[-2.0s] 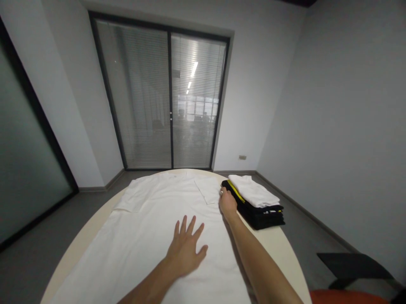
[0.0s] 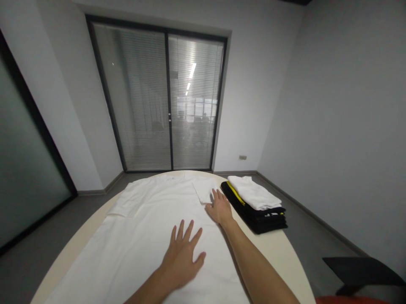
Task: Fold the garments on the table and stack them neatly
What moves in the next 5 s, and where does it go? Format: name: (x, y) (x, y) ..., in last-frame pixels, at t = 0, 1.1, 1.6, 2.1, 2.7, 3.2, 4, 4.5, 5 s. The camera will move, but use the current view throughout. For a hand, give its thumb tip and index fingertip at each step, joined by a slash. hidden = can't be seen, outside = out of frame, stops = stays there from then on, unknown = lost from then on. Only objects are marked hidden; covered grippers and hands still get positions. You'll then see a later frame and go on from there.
white T-shirt: (161, 234) (158, 239) (158, 239) (152, 238) (147, 240) (145, 243) (137, 254) (144, 246) (182, 244)
left hand: (203, 254)/(202, 229) (206, 257)/(202, 229) (206, 257)/(202, 229) (184, 232)/(182, 220) (177, 226)/(179, 217) (170, 230)/(177, 219) (172, 227)/(177, 216) (176, 227)/(177, 215) (183, 213)/(183, 205)
right hand: (209, 204)/(213, 191) (206, 203)/(211, 196) (217, 197)/(222, 200) (216, 196)/(216, 189) (190, 216)/(189, 202) (182, 234)/(191, 230) outside (177, 279)/(176, 248) (206, 246)/(205, 215)

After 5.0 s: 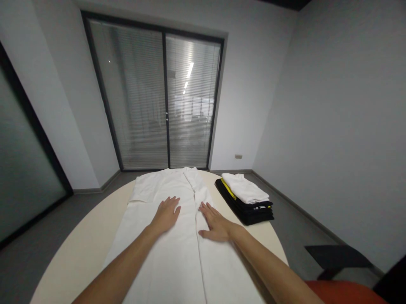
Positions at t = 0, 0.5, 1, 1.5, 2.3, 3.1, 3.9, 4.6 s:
white T-shirt: (178, 235) (177, 237) (175, 237) (175, 238) (175, 239) (175, 237) (166, 227) (165, 228)
left hand: (179, 207)/(179, 200) (173, 214)/(176, 206) (174, 216)/(177, 207) (174, 218)/(177, 209) (174, 219)/(177, 210) (181, 238)/(181, 221) (201, 234)/(198, 217) (199, 239)/(203, 220)
right hand: (200, 235)/(200, 209) (196, 222)/(200, 222) (193, 241)/(196, 232) (205, 253)/(193, 254) (204, 287)/(198, 282) outside (196, 192)/(200, 189) (192, 183)/(195, 185)

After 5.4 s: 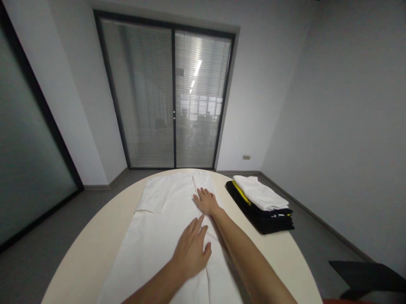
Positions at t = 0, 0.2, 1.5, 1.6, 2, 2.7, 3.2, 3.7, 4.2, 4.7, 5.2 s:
white T-shirt: (174, 231) (174, 231) (175, 231) (177, 233) (177, 236) (196, 235) (194, 234) (194, 233) (194, 234) (187, 230) (186, 228)
left hand: (208, 243)/(209, 227) (209, 245)/(208, 225) (210, 245)/(209, 224) (210, 246)/(209, 224) (210, 246)/(208, 223) (185, 215)/(183, 203) (163, 213)/(163, 203) (164, 213)/(157, 203) (165, 214)/(163, 203) stops
right hand: (195, 195)/(198, 189) (198, 195)/(198, 189) (205, 197)/(206, 191) (205, 200)/(205, 193) (201, 202)/(203, 195) (213, 203)/(216, 193) (211, 204)/(215, 194) (213, 205)/(212, 197) (194, 194)/(197, 195) (180, 189)/(181, 189) (174, 193)/(177, 184)

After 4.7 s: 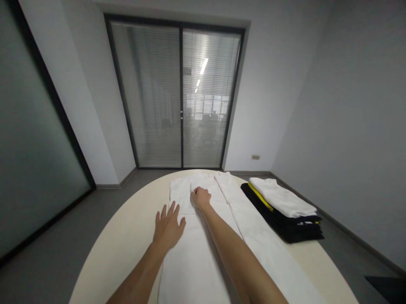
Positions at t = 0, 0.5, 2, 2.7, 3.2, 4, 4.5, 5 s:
white T-shirt: (203, 235) (203, 233) (214, 250) (218, 242) (213, 238) (237, 239) (240, 242) (236, 243)
left hand: (182, 218)/(179, 206) (182, 219)/(178, 207) (176, 205)/(174, 202) (177, 191)/(179, 200) (181, 188)/(183, 196) (221, 200)/(215, 192) (226, 204)/(221, 194) (227, 208)/(222, 198)
right hand: (194, 192)/(195, 192) (189, 196)/(191, 187) (202, 233)/(199, 218) outside unknown

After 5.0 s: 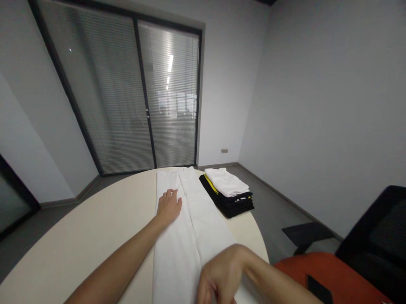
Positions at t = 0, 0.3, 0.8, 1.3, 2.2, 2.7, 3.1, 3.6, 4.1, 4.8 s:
white T-shirt: (188, 228) (183, 231) (168, 236) (165, 227) (164, 235) stops
left hand: (180, 199)/(177, 191) (173, 214)/(169, 203) (151, 223)/(150, 211) (157, 261)/(169, 253) outside/(158, 289) outside outside outside outside (167, 278)/(167, 284)

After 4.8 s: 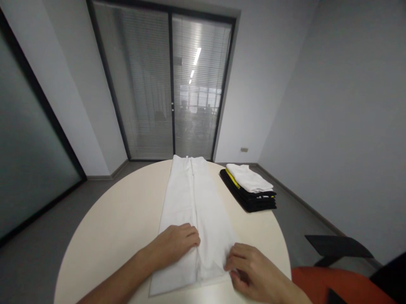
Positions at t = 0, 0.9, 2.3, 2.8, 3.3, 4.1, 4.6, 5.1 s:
left hand: (196, 245)/(196, 250) (194, 222)/(195, 224) (194, 236)/(195, 211) (188, 223)/(191, 207) (191, 227)/(193, 206) (192, 232)/(195, 209) (191, 228)/(194, 207) (190, 210)/(192, 198)
right hand: (238, 276)/(228, 276) (235, 273)/(234, 274) (191, 201)/(189, 192) (193, 198)/(191, 194) (192, 185)/(189, 183) (198, 191)/(195, 186) (200, 207)/(199, 199) (200, 205)/(198, 200)

